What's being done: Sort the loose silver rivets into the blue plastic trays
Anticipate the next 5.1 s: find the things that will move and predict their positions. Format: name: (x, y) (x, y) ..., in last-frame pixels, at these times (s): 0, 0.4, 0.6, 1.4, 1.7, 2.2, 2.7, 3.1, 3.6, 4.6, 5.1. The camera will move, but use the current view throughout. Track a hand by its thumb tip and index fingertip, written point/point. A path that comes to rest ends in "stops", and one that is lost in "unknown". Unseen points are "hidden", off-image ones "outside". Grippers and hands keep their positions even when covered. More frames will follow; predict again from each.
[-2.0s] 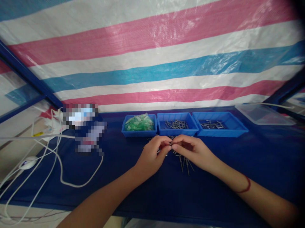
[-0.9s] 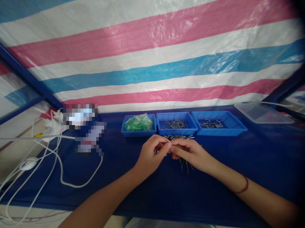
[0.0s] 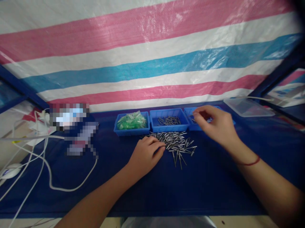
silver rivet: hidden hidden hidden (165, 145) (165, 142) (162, 143) (199, 111) hidden hidden hidden hidden
silver rivet: hidden hidden hidden hidden hidden hidden hidden hidden (161, 152) (164, 141) (165, 139)
left hand: (164, 149)/(166, 146) (163, 150)/(165, 144) (161, 149)/(163, 144) (168, 149)/(168, 151) (168, 148)/(170, 147) (166, 146)/(165, 145) (150, 138)/(153, 135) (157, 157)/(153, 154) (158, 156)/(153, 154) (161, 141)/(161, 140) (161, 142)/(161, 139)
right hand: (195, 116)/(193, 116) (190, 122)/(187, 121) (174, 146)/(170, 144) (168, 147)/(169, 148) (168, 145)/(168, 146) (169, 145)/(167, 146) (202, 112)/(204, 115) (180, 127)/(182, 130) (165, 153)/(164, 152) (166, 143)/(167, 146) (167, 143)/(167, 143)

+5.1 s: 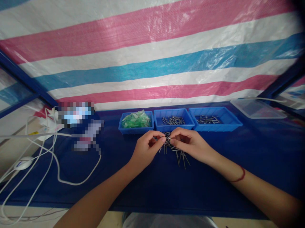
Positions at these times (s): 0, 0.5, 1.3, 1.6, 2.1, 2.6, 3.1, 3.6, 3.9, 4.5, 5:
silver rivet: (168, 138) (180, 126) hidden hidden hidden hidden hidden hidden hidden hidden hidden
left hand: (165, 140)/(164, 138) (167, 144)/(167, 139) (160, 145)/(159, 142) (161, 143)/(159, 142) (161, 140)/(160, 140) (166, 140)/(165, 139) (163, 138)/(164, 137) (165, 139)/(165, 138) (166, 141)/(167, 141) (148, 140)/(145, 141) (149, 147)/(145, 148)
right hand: (171, 141)/(171, 141) (185, 124)/(186, 129) (198, 116)/(198, 120) (185, 127)/(184, 131) (173, 138)/(171, 137) (170, 141)/(165, 140) (170, 141)/(167, 147) (170, 141)/(168, 142) (175, 141)/(171, 142) (216, 106)/(221, 96) (178, 135)/(173, 130)

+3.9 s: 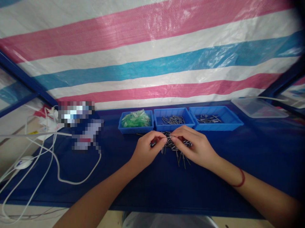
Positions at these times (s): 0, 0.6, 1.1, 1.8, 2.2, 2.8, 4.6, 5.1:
left hand: (166, 141)/(166, 140) (147, 139)/(145, 141) (148, 146)/(144, 148) (167, 145)/(166, 147) (169, 144)/(167, 146) (164, 138)/(163, 137) (154, 143)/(154, 144) (166, 138)/(166, 135)
right hand: (174, 141)/(171, 141) (216, 105)/(222, 95) (177, 134)/(173, 129) (169, 140)/(167, 141) (171, 138)/(171, 139) (171, 137)/(171, 138) (184, 167)/(171, 159) (168, 135)/(168, 138)

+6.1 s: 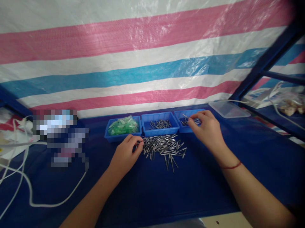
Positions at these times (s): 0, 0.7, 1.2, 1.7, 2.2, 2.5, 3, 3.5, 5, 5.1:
left hand: (142, 143)/(144, 142) (141, 153)/(141, 154) (143, 151)/(143, 149) (147, 149)/(149, 148) (145, 144)/(144, 137) (146, 145)/(149, 144) (148, 148)/(151, 146) (149, 147)/(150, 146) (155, 151)/(153, 152) (155, 152)/(154, 153)
right hand: (189, 119)/(189, 119) (164, 140)/(160, 140) (159, 150)/(155, 150) (156, 152)/(152, 142) (150, 147)/(149, 151) (149, 149)/(148, 152) (151, 153)/(151, 158) (155, 147)/(155, 149) stops

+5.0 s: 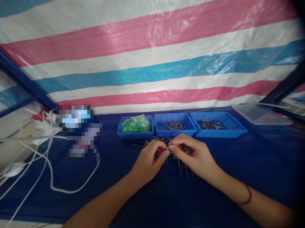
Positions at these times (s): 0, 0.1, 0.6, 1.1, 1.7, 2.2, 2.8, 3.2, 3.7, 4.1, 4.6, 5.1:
silver rivet: (168, 148) (167, 148) (166, 146) (210, 121) hidden hidden hidden hidden hidden hidden hidden hidden
silver rivet: hidden hidden hidden hidden hidden (167, 148) (167, 147) (169, 141) hidden hidden hidden hidden
left hand: (168, 152)/(166, 153) (169, 152)/(167, 153) (163, 148)/(163, 147) (135, 142)/(135, 143) (140, 143)/(141, 145) (166, 151)/(166, 151) (165, 151)/(164, 151) (166, 151)/(164, 145) (171, 165)/(175, 158) (169, 160)/(168, 159) (161, 152)/(165, 150) (163, 150)/(169, 150)
right hand: (171, 147)/(171, 150) (171, 148)/(170, 151) (172, 148)/(169, 149) (214, 116)/(215, 117) (181, 139)/(180, 138) (169, 149)/(167, 148) (171, 149)/(168, 148) (177, 142)/(174, 144) (208, 118)/(210, 114) (176, 144)/(175, 144) (169, 154)/(165, 154) (167, 153)/(167, 155)

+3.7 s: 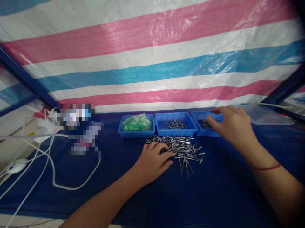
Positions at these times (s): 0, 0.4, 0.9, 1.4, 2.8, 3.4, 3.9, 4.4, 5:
silver rivet: hidden hidden (165, 151) (168, 148) (174, 134) hidden hidden hidden hidden
left hand: (171, 163)/(176, 156) (170, 159)/(169, 158) (162, 150)/(165, 149) (164, 148)/(170, 148) (164, 149)/(166, 145) (171, 163)/(173, 158) (165, 153)/(164, 154) (164, 148)/(165, 148) (168, 150)/(166, 149)
right hand: (209, 117)/(211, 114) (177, 142)/(175, 142) (170, 153)/(166, 152) (168, 151)/(167, 153) (180, 135)/(180, 136) (225, 111)/(226, 109) (178, 141)/(176, 140) (171, 147)/(169, 148) (171, 149)/(166, 147)

